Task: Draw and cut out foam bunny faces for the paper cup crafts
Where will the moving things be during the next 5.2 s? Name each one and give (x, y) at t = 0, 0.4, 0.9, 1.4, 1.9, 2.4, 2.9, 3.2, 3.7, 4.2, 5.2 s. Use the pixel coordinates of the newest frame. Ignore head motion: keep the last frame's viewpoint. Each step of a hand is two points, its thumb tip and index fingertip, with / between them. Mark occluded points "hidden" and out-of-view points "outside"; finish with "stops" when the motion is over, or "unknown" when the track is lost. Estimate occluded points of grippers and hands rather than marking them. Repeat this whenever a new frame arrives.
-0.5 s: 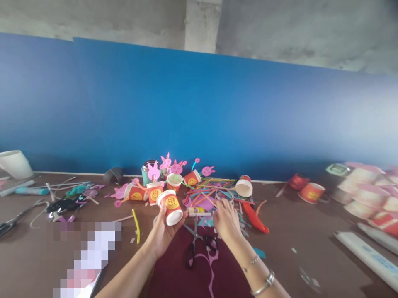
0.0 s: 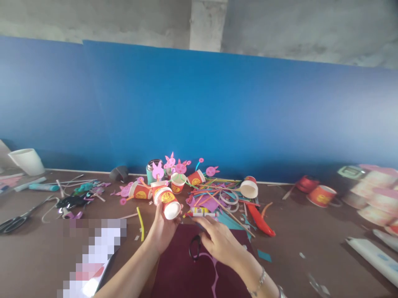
red paper cup: (167, 203) (171, 206) (170, 203) (176, 206) (180, 207) (177, 208) (177, 208) (176, 208) (176, 208) (174, 208) (185, 214)
black-handled scissors: (198, 239) (189, 234) (195, 229) (193, 223) (199, 220) (193, 223) (197, 228) (190, 222) (186, 230) (187, 230) (195, 238)
left hand: (164, 199)/(175, 203) (168, 201)/(177, 204) (173, 203)/(177, 204) (176, 205)/(182, 205) (179, 208)/(186, 205) (181, 208)/(181, 206) (178, 207)/(184, 206) (179, 207)/(181, 206) (180, 205)/(181, 206) (176, 202)/(178, 204) (186, 212)/(186, 205)
right hand: (205, 234)/(191, 220) (195, 235)/(182, 220) (192, 223)/(186, 224) (188, 228)/(183, 227) (195, 222)/(189, 223) (196, 228)/(188, 224) (196, 222)/(190, 222) (194, 227)/(186, 226) (198, 226)/(186, 216) (199, 225)/(187, 218) (197, 224)/(195, 227)

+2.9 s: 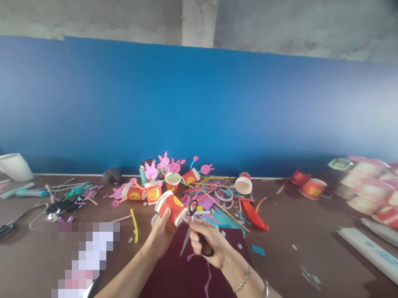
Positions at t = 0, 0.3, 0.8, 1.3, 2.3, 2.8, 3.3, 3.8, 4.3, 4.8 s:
red paper cup: (171, 208) (170, 208) (170, 208) (167, 208) (178, 213) (181, 216) (180, 222) stops
black-handled scissors: (192, 227) (184, 221) (181, 229) (181, 229) (190, 236) (189, 240) (194, 234) (199, 229) stops
orange straw: hidden hidden hidden hidden hidden hidden hidden (197, 201) (204, 189) (181, 188)
left hand: (172, 206)/(178, 206) (173, 206)/(176, 205) (174, 204)/(175, 205) (170, 201)/(173, 204) (180, 211)/(181, 204) (184, 222)/(186, 205) (175, 226)/(187, 211) (183, 232)/(178, 207) (174, 197)/(172, 200) (187, 175)/(187, 179)
right hand: (189, 221)/(184, 221) (188, 225)/(180, 225) (193, 225)/(181, 215) (193, 224)/(181, 218) (191, 222)/(190, 226) (191, 224)/(193, 227) (188, 231)/(193, 238) (199, 202)/(196, 205) (211, 175)/(210, 177) (222, 176)/(218, 179)

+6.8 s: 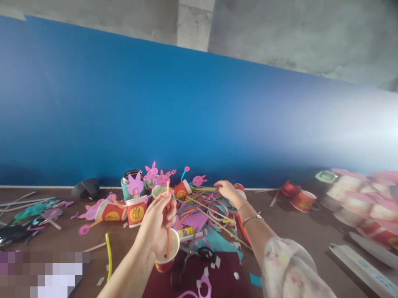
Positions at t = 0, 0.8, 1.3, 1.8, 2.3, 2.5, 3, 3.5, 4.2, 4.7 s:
orange straw: (168, 219) (169, 218) (176, 220) (187, 233) (172, 219) (171, 218) (171, 218) (184, 233) (187, 238) (186, 239)
white straw: hidden hidden (222, 170) (190, 229) (174, 217) (174, 217) (173, 216) (186, 230) (189, 232) (190, 234)
red straw: hidden hidden hidden hidden (191, 210) (191, 208) (194, 201) (196, 228) (194, 234) (194, 231)
left hand: (176, 193)/(173, 195) (176, 193)/(173, 198) (177, 196)/(178, 197) (197, 206)/(197, 205) (173, 195)/(174, 190) (174, 195)/(174, 190) (172, 195)/(175, 191) (191, 206)/(192, 205) (198, 212)/(200, 212) (203, 214)/(200, 215)
right hand: (221, 187)/(215, 186) (207, 188)/(209, 184) (220, 173)/(220, 175) (192, 217)/(195, 221) (201, 202)/(198, 205) (195, 202)/(192, 204) (195, 185)/(192, 186) (198, 193)/(197, 198) (196, 197)/(196, 201) (199, 195)/(198, 200)

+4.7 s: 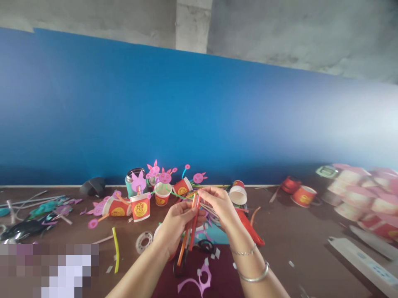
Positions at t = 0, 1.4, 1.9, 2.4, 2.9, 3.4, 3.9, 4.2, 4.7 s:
orange straw: (187, 231) (187, 226) (187, 227) (186, 228) (187, 228) (188, 230) (187, 230) (186, 230) (186, 208)
white straw: (190, 226) (189, 223) (191, 225) (193, 227) (193, 227) (193, 228) (191, 228) (189, 226) (189, 207)
red straw: (194, 223) (198, 216) (197, 222) (198, 225) (197, 223) (198, 225) (197, 226) (193, 225) (191, 207)
left hand: (202, 208)/(199, 209) (200, 203)/(196, 204) (203, 207)/(201, 208) (202, 206)/(202, 207) (201, 206)/(201, 208) (201, 206)/(202, 209) (204, 208)/(205, 211) (203, 206)/(204, 214) (197, 202)/(195, 211)
right hand: (198, 190)/(198, 195) (194, 198)/(191, 200) (196, 195)/(192, 198) (194, 195)/(193, 198) (195, 193)/(192, 193) (194, 195)/(191, 193) (194, 197)/(194, 200) (194, 195)/(193, 197) (196, 191)/(192, 192)

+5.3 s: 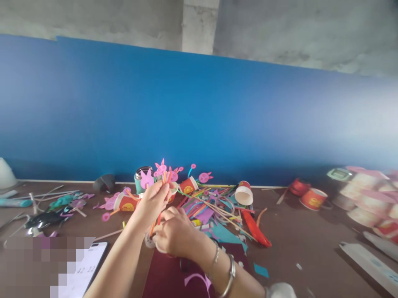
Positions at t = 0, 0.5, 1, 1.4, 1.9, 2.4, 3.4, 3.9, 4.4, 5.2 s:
red paper cup: (163, 243) (147, 245) (131, 249) stops
orange straw: (162, 203) (157, 178) (158, 176) (179, 192) (191, 200) (192, 202) (189, 200) (192, 202) (190, 201) (188, 198)
white straw: (165, 186) hidden hidden hidden (194, 201) (195, 203) (191, 201) (194, 203) (192, 202) (190, 199)
red straw: (166, 189) (161, 177) (161, 176) (181, 192) (196, 203) (197, 204) (193, 202) (196, 204) (194, 203) (192, 200)
clear tape roll: (151, 239) (151, 239) (148, 241) (199, 209) (204, 212) (205, 212) (204, 212) (204, 211) (203, 212) (205, 207)
left hand: (173, 183)/(174, 188) (166, 181)/(167, 186) (165, 180)/(165, 188) (189, 190)/(185, 198) (207, 210)/(203, 209) (208, 214)/(205, 209) (205, 210)/(203, 209) (209, 214)/(206, 212) (206, 214)/(204, 211) (204, 211)/(201, 203)
right hand: (158, 234)/(156, 234) (169, 235)/(169, 231) (153, 250)/(151, 244) (202, 210)/(191, 207) (206, 209)/(199, 211) (206, 209)/(202, 217) (210, 213)/(208, 219) (205, 209)/(208, 219) (207, 214)/(205, 221) (209, 210)/(210, 219)

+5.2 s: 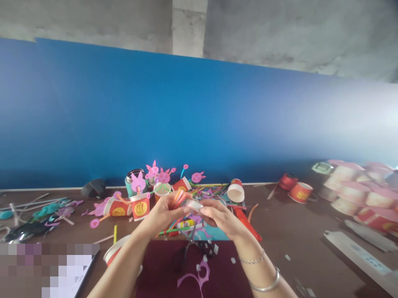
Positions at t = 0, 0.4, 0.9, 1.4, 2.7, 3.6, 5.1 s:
orange straw: (178, 199) (179, 199) (183, 205) (180, 200) (186, 204) (190, 209) (190, 209)
white straw: (180, 199) (181, 200) (186, 205) (182, 201) (188, 205) hidden hidden
red straw: (182, 200) (183, 201) (188, 207) (184, 203) (190, 207) (193, 213) (193, 212)
clear tape roll: (194, 206) (195, 207) (194, 212) (195, 210) (196, 215) stops
left hand: (193, 210)/(192, 203) (195, 207)/(192, 208) (196, 215)/(194, 214) (195, 210)/(195, 208) (199, 211)/(195, 213) (198, 215)/(199, 217) (195, 215)/(200, 214)

